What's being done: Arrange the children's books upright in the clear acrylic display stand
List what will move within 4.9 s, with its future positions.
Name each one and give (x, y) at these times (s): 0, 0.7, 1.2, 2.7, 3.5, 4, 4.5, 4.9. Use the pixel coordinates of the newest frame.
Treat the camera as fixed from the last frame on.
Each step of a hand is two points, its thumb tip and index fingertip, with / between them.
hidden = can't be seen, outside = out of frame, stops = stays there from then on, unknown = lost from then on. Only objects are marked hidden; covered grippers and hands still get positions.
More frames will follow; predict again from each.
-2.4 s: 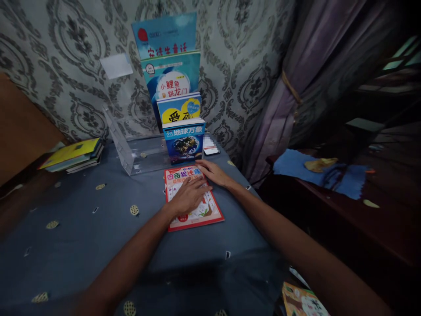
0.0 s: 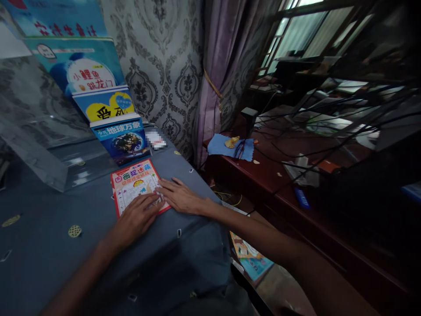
left hand: (155, 211)/(165, 203) (126, 234)/(136, 226) (119, 237)/(126, 233) (110, 236)/(123, 222) (124, 179)/(126, 178) (138, 168)/(142, 165) stops
right hand: (163, 198)/(155, 190) (162, 206)/(152, 192) (155, 213)/(145, 213) (167, 213)/(156, 210) (145, 175)/(140, 174) (153, 163)/(145, 161) (152, 164)/(145, 161) (159, 197)/(153, 191)

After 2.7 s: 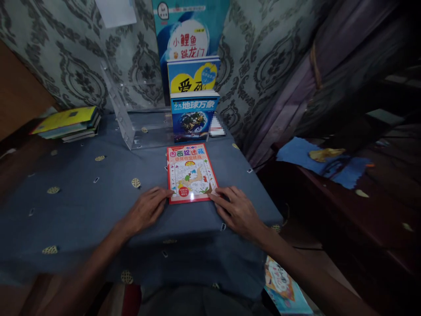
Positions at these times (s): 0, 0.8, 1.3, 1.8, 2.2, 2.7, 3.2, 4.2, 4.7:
red-bordered children's puzzle book: (191, 172) (191, 172) (191, 172) (191, 172) (191, 172) (191, 172) (194, 173) (182, 187) (178, 181)
left hand: (165, 200)/(176, 193) (179, 155)/(180, 155) (193, 149)/(196, 147) (194, 149)/(199, 146) (194, 150)/(198, 149) (194, 151)/(196, 149) (193, 151)/(197, 149) (191, 162)/(194, 159) (188, 162)/(197, 159)
right hand: (216, 203)/(205, 195) (199, 158)/(193, 155) (207, 149)/(200, 144) (207, 149)/(200, 144) (209, 184)/(204, 176) (220, 200)/(212, 197) (219, 190)/(215, 193) (218, 181)/(207, 172) (216, 183)/(205, 180)

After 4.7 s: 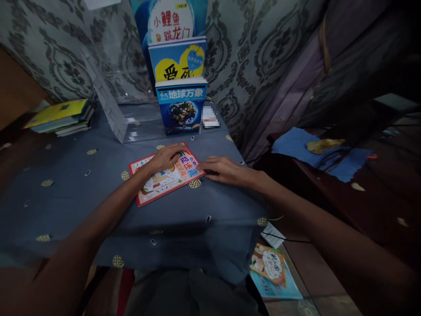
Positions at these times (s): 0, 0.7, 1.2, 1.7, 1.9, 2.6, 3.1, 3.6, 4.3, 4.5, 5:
red-bordered children's puzzle book: (166, 174) (164, 173) (169, 179) (190, 167) (190, 165) stops
left hand: (178, 155)/(187, 151) (178, 155)/(187, 151) (180, 149)/(178, 148) (170, 143)/(170, 143) (168, 141)/(169, 142) (168, 140)/(168, 142) (168, 141)/(168, 143) (191, 161)/(193, 152) (206, 186)/(217, 182) (206, 184)/(217, 178) (171, 145)/(175, 141)
right hand: (203, 175)/(193, 173) (202, 173)/(195, 172) (195, 174)/(191, 172) (199, 155)/(197, 149) (196, 152)/(192, 143) (184, 150)/(181, 145) (195, 142)/(193, 137) stops

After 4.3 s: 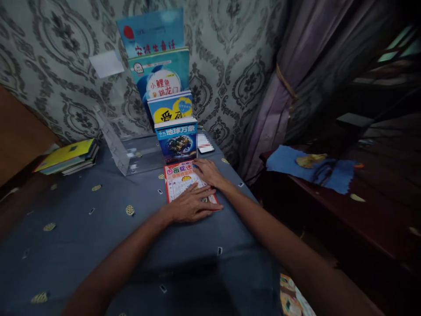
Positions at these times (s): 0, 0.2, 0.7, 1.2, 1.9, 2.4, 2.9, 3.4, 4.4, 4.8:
left hand: (211, 214)/(221, 208) (211, 212)/(220, 204) (172, 174)/(175, 169) (171, 174)/(174, 170) (171, 174)/(174, 170) (172, 173)/(174, 171) stops

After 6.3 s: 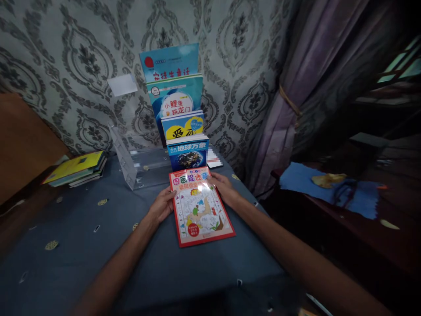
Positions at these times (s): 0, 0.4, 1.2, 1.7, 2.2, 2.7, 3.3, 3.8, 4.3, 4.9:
red-bordered children's puzzle book: (199, 205) (198, 204) (180, 194) (180, 198) (165, 191) (145, 201) (136, 191) (131, 174) (129, 155) (126, 142)
left hand: (179, 191)/(181, 186) (182, 198)/(185, 190) (171, 201)/(175, 189) (167, 217)/(175, 200) (154, 202)/(156, 190) (133, 194)/(133, 183) (127, 186)/(126, 176) (115, 164)/(113, 153) (117, 149)/(119, 140) (110, 133)/(114, 126)
right hand: (204, 178)/(202, 176) (206, 175)/(203, 176) (192, 199)/(188, 201) (193, 200)/(187, 202) (177, 195)/(175, 197) (161, 192)/(153, 186) (157, 176)/(150, 169) (153, 160)/(145, 149) (151, 149)/(144, 137) (144, 134)/(140, 126)

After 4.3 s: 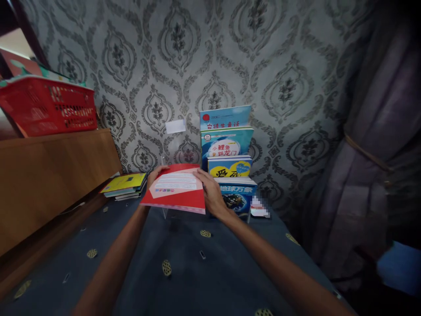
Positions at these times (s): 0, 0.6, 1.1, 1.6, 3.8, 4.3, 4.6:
red-bordered children's puzzle book: (176, 186) (176, 174) (169, 147) (173, 128) (181, 140) stops
left hand: (165, 177)/(168, 170) (163, 163)/(166, 158) (164, 152)/(163, 151) (167, 146)/(168, 146) (171, 149)/(169, 141) (167, 140)/(168, 141) (167, 141)/(169, 140)
right hand: (195, 184)/(190, 172) (191, 169)/(188, 161) (194, 151)/(188, 145) (191, 128)/(188, 127) (195, 118)/(187, 111) (195, 118)/(187, 117) (202, 117)/(191, 119)

